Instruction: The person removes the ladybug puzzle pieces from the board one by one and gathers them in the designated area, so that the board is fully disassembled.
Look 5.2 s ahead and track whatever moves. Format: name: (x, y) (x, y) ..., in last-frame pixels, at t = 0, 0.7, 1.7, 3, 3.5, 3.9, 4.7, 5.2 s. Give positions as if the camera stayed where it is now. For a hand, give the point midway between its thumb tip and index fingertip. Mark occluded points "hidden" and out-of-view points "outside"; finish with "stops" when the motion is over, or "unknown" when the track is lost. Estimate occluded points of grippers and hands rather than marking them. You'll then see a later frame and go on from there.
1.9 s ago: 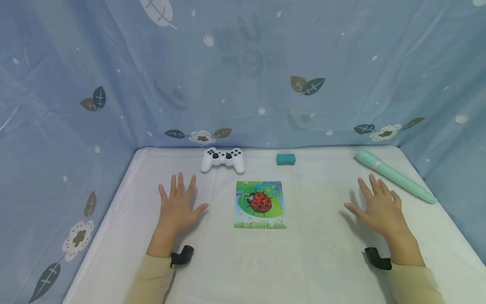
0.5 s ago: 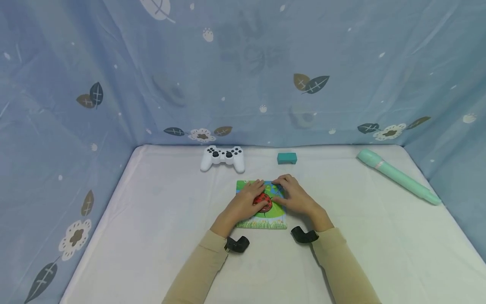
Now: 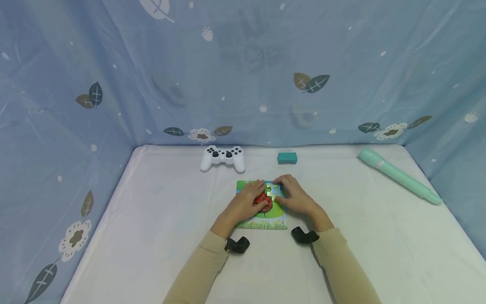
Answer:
blue and green corner puzzle piece: (273, 189) (273, 190) (340, 186) (361, 185) stops
right hand: (275, 191) (276, 188) (345, 185) (369, 181) (328, 178) (280, 187) (264, 189) (264, 189)

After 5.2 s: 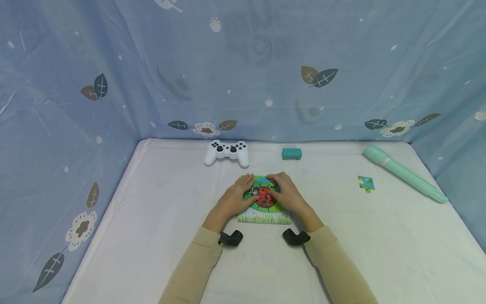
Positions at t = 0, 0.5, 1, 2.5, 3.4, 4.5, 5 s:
blue, green and red edge puzzle piece: (264, 184) (264, 183) (276, 179) (340, 179) hidden (341, 180) (341, 180)
right hand: (268, 184) (269, 184) (281, 180) (348, 180) (319, 176) (258, 188) (256, 192)

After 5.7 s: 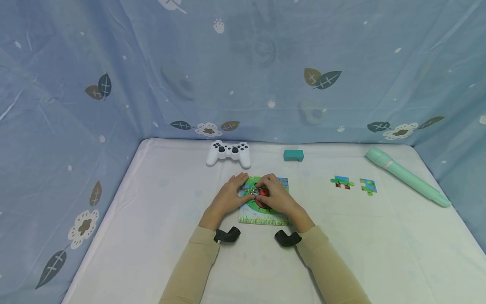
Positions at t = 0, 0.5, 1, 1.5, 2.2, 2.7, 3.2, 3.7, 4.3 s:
green corner puzzle piece with ladybug eye: (252, 187) (252, 186) (253, 185) (254, 184) (269, 179) (305, 177) (314, 177) stops
right hand: (258, 193) (256, 185) (256, 185) (256, 185) (275, 178) (312, 176) (322, 177) (322, 176) (293, 191)

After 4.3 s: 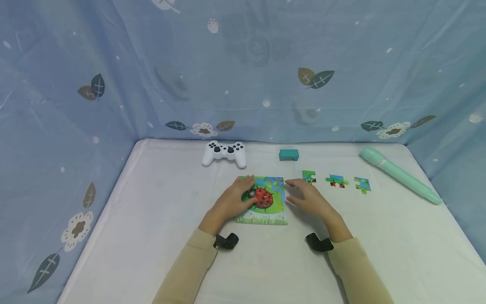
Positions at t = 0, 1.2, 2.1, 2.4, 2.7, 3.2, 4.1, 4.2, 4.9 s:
red and light green edge puzzle piece: (273, 199) (274, 198) (294, 191) (319, 186) (342, 190) (365, 202) stops
left hand: (258, 190) (264, 202) stops
right hand: (289, 190) (279, 200) (301, 190) (327, 187) (350, 191) (373, 201) (375, 201) (375, 201) (323, 201)

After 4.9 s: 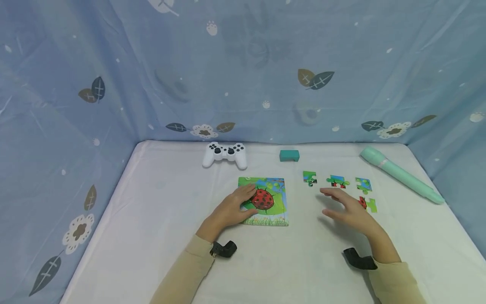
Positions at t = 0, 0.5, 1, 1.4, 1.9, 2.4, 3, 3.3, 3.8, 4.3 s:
red black-spotted center puzzle piece: (262, 200) (262, 200) (261, 199) (262, 198) (261, 199) (261, 197) (288, 192) (311, 195) (340, 198) (340, 200)
right hand: (324, 201) (271, 198) (263, 198) (262, 198) (263, 198) (264, 195) (291, 190) (314, 193) (344, 197) (345, 199)

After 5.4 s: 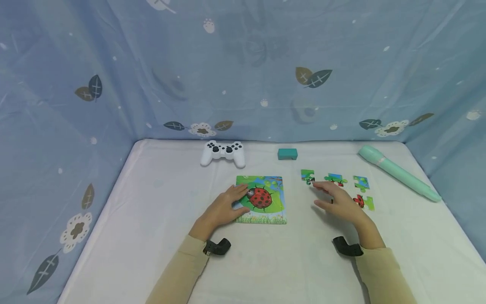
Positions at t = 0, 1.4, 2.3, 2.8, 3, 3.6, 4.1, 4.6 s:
dark green and red edge puzzle piece: (248, 198) (246, 198) (247, 198) (249, 196) (257, 192) (303, 191) (311, 194) (312, 195)
right hand: (316, 194) (251, 199) (250, 198) (253, 196) (261, 192) (308, 191) (316, 195) (316, 194)

